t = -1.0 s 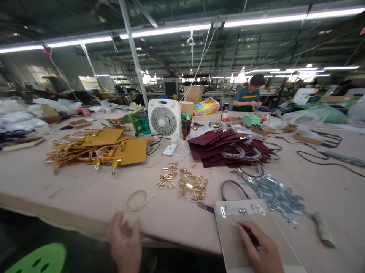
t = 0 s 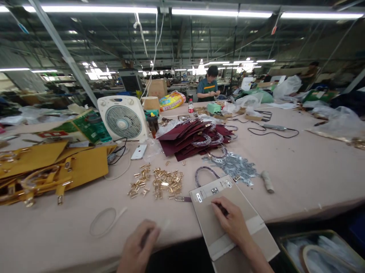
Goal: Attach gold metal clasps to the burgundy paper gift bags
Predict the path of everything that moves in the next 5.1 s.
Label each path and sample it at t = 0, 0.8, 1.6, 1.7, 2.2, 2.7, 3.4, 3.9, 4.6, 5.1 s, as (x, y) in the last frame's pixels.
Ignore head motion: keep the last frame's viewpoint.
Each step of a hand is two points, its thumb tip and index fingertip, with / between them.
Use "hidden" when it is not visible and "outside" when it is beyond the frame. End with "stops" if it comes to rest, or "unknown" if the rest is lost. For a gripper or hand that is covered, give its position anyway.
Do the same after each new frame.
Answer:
burgundy bag panel with beige backing and clasps: (231, 224) (231, 224) (231, 224) (231, 224) (231, 224) (231, 224) (232, 217) stops
strip of beige tape: (163, 226) (208, 216) (212, 209) (211, 211) (210, 213) (208, 213) (210, 214) (210, 213) (210, 210) (209, 209)
left hand: (168, 228)/(166, 238) (209, 217)/(211, 222) (210, 212)/(211, 220) (209, 213)/(210, 221) (207, 214)/(212, 220) (207, 210)/(210, 218) (209, 209)/(211, 216) (209, 209)/(211, 215) (208, 208)/(212, 212) (207, 210)/(209, 201)
right hand: (215, 206)/(211, 206) (214, 216)/(210, 211) (215, 213)/(211, 210) (215, 213)/(211, 213) (213, 214)/(211, 216) (215, 213)/(214, 217) (238, 179)/(236, 181) (230, 179)/(230, 183) (229, 185)/(227, 182) (225, 177)/(224, 176)

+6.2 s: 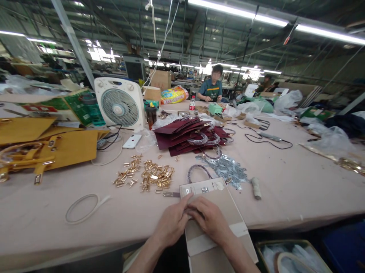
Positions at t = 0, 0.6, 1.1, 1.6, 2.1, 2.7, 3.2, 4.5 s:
left hand: (186, 214)/(192, 194) (187, 214)/(191, 197) (188, 213)/(190, 220) (188, 212)/(189, 219) (188, 212)/(189, 218) (187, 211)/(189, 218) (188, 211)/(190, 217) (187, 214)/(191, 204)
right hand: (191, 212)/(186, 210) (193, 212)/(190, 214) (194, 213)/(190, 216) (194, 217)/(191, 221) (212, 187)/(209, 187) (204, 185)/(204, 191) (203, 186)/(202, 188) (211, 183)/(210, 178)

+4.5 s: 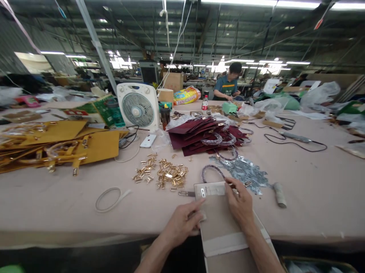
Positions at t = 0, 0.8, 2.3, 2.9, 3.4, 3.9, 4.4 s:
burgundy bag panel with beige backing and clasps: (229, 229) (230, 226) (230, 226) (230, 226) (230, 226) (230, 226) (230, 219)
strip of beige tape: (202, 216) (195, 219) (197, 219) (200, 192) (199, 191) stops
left hand: (201, 215)/(204, 205) (194, 223)/(201, 201) (194, 213)/(195, 221) stops
right hand: (226, 185)/(224, 179) (201, 217)/(194, 214) (207, 218)/(207, 222) (202, 190)/(201, 194) (202, 189)/(201, 193) (201, 192)/(199, 191) (200, 185)/(197, 185)

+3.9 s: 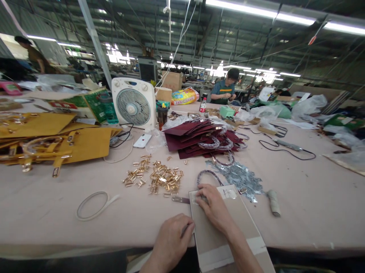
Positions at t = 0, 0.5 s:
right hand: (198, 199)/(196, 198) (198, 191)/(195, 191)

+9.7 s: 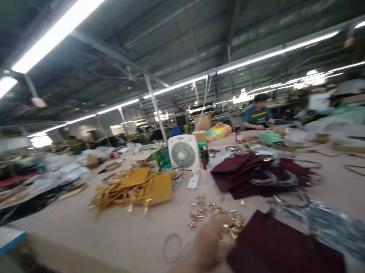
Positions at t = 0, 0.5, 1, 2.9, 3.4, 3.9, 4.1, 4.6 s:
plain burgundy bag panel with handle: hidden hidden outside (298, 265) outside outside outside outside

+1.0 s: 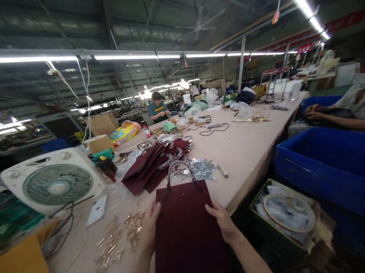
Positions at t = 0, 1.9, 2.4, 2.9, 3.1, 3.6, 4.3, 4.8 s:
plain burgundy bag panel with handle: (191, 231) (191, 213) (198, 232) (194, 227) (193, 233) (198, 230) stops
right hand: (207, 205)/(199, 198) (198, 197)/(194, 188) (199, 195)/(196, 186) (204, 183)/(205, 179) (183, 189)/(183, 186) (148, 250)/(145, 241) (150, 240)/(149, 241) (185, 195)/(186, 192)

